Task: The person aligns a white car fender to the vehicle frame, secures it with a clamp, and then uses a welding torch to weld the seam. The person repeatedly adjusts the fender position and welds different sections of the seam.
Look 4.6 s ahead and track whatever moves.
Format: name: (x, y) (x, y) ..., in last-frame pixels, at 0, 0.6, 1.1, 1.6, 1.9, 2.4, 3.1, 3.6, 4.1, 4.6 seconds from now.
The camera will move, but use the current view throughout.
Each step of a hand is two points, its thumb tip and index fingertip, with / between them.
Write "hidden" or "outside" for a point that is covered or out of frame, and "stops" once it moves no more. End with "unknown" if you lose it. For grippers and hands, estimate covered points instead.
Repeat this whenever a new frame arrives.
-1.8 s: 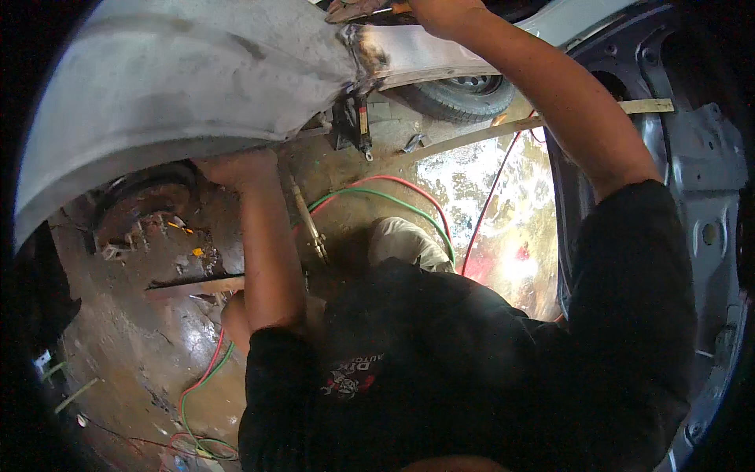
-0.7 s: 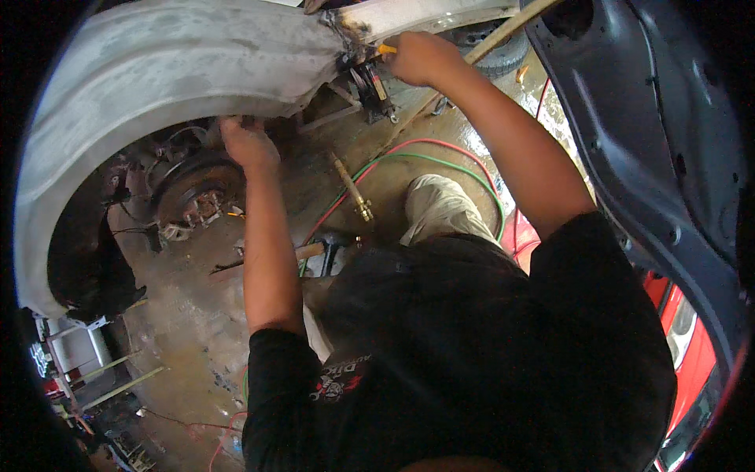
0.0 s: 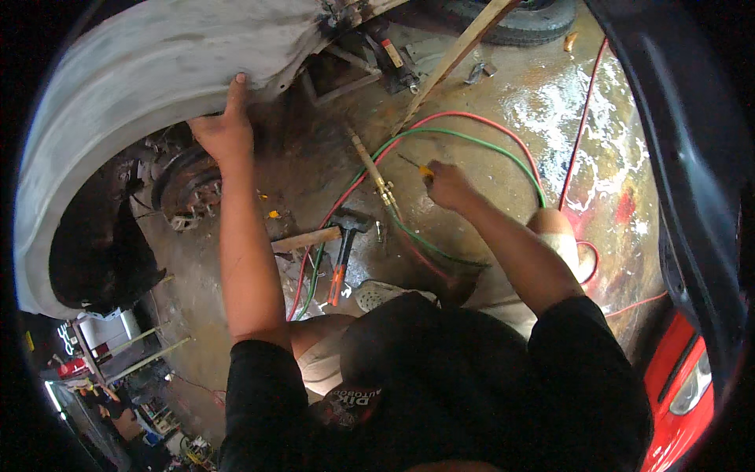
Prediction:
yellow-handled screwdriver: (423, 170) (412, 186) (360, 56) (367, 43) (324, 64) (372, 48) (372, 51) (375, 52) (366, 57) (367, 56)
left hand: (246, 75)/(207, 77) (237, 67)/(200, 76) (236, 67)/(192, 79) (236, 67)/(189, 82) (236, 70)/(195, 81) (238, 70)/(192, 78) (234, 74)/(192, 79) (241, 68)/(192, 76) (236, 72)/(191, 80) (238, 69)/(198, 78)
right hand: (425, 178)/(428, 170) (418, 198)/(420, 191) (369, 71)/(357, 68) (375, 51)/(369, 59) (317, 77)/(312, 88) (373, 55)/(377, 50) (375, 58)/(382, 58) (376, 59)/(380, 55) (364, 55)/(363, 72) (360, 58)/(366, 67)

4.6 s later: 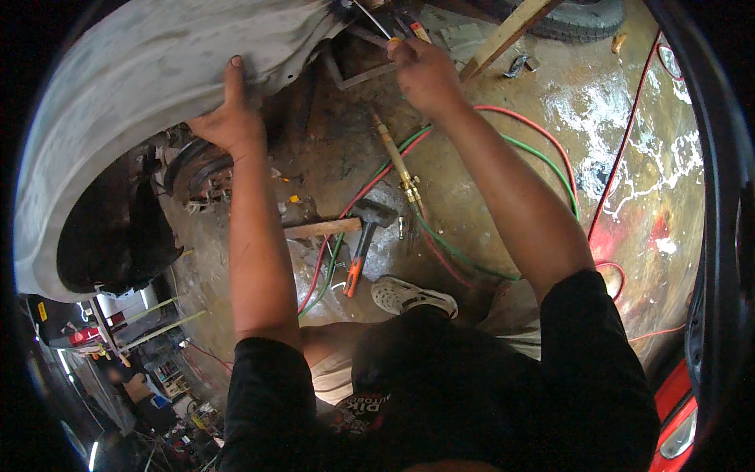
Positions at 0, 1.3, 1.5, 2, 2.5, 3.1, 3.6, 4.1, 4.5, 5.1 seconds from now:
yellow-handled screwdriver: (393, 42) (391, 36) (388, 41) (387, 37) (389, 39) (387, 32) (379, 27) (402, 31) (408, 22) (414, 23)
left hand: (240, 60)/(199, 71) (241, 59)/(203, 70) (242, 63)/(211, 71) (243, 63)/(215, 74) (244, 65)/(215, 75) (245, 63)/(216, 72) (245, 67)/(220, 78) (253, 61)/(225, 73) (253, 67)/(225, 75) (263, 71)/(232, 71)
right hand: (383, 45)/(392, 55) (385, 37)/(398, 54) (386, 36)/(387, 61) (383, 40)/(396, 50) (384, 42)/(398, 52) (385, 35)/(392, 42) (373, 32)/(389, 40) (393, 51)/(422, 27) (401, 52)/(426, 11) (439, 114)/(448, 69)

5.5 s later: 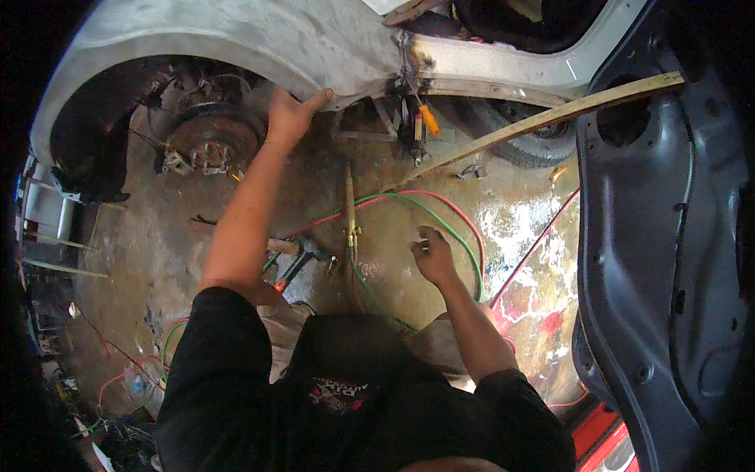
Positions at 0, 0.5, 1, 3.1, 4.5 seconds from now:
white car fender panel: (224, 21) (236, 59) hidden (57, 136) hidden
left hand: (330, 92)/(296, 74) (324, 106)/(299, 90) (312, 106)/(303, 82) (184, 442)/(180, 441) unknown
right hand: (411, 246)/(419, 229) (400, 290)/(401, 276) (410, 294)/(413, 277) unknown

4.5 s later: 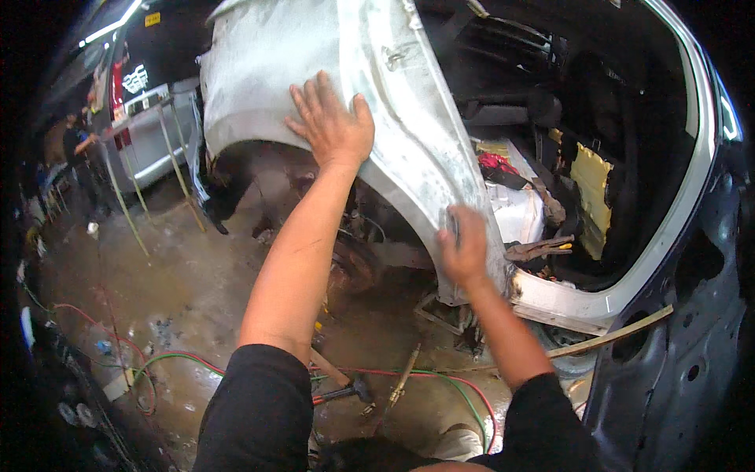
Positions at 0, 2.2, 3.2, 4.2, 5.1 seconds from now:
locking pliers with yellow lever: hidden (483, 348) (436, 391) (413, 356) (402, 301)
white car fender panel: (348, 100) (457, 288) stops
left hand: (358, 97)/(316, 74) (424, 260)/(413, 219) (468, 331)/(468, 333) (440, 336)/(438, 329) (391, 331)/(395, 278)
right hand: (443, 223)/(457, 199) (470, 357)/(482, 345) (437, 414)/(440, 410) (405, 366)/(403, 351) (401, 310)/(406, 286)

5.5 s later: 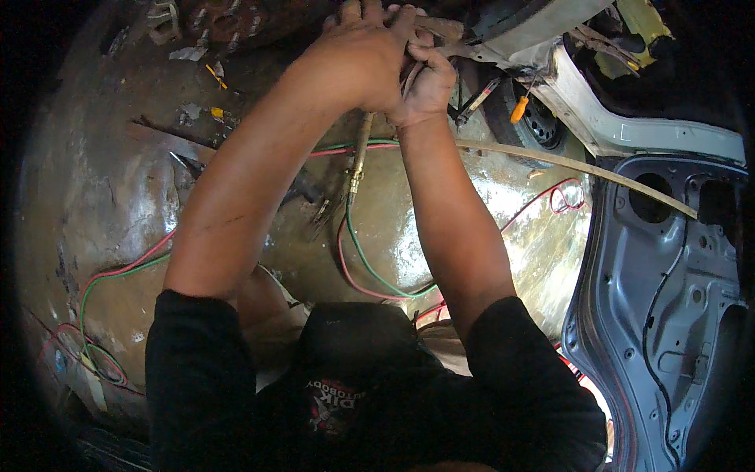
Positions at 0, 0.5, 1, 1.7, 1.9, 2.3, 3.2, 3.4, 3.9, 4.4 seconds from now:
locking pliers with yellow lever: (413, 35) (411, 18) (416, 8) (403, 1) outside (410, 0) outside outside (397, 2) (399, 5)
left hand: (396, 107)/(395, 8) (377, 47)/outside (359, 19)/outside (337, 8)/outside outside (344, 17)/outside (343, 1)/outside (342, 3)/outside outside outside
right hand: (419, 43)/(415, 14) outside outside outside outside outside outside outside (402, 31)/(397, 27) (503, 101)/(508, 99)

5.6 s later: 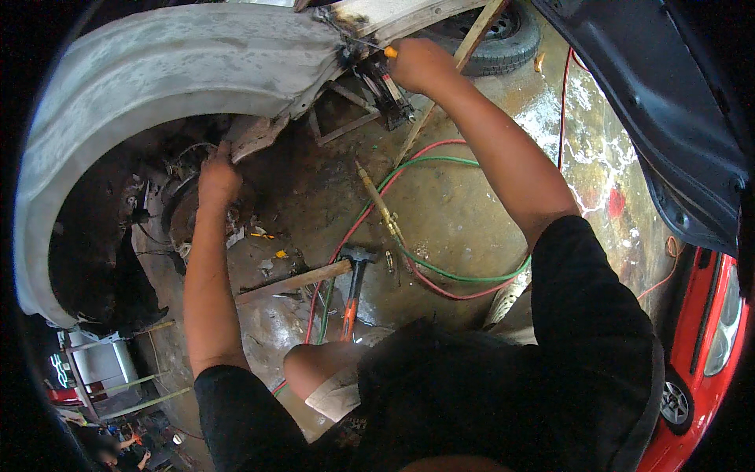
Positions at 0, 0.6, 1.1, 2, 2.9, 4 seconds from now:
yellow-handled screwdriver: (389, 52) (391, 57) (377, 63) (391, 76) (370, 84) (307, 75)
right hand: (400, 65)/(401, 59) (394, 67)/(398, 63) (369, 73)/(370, 70) (364, 70)/(369, 76) (345, 74)/(348, 80) (284, 104)/(328, 61)

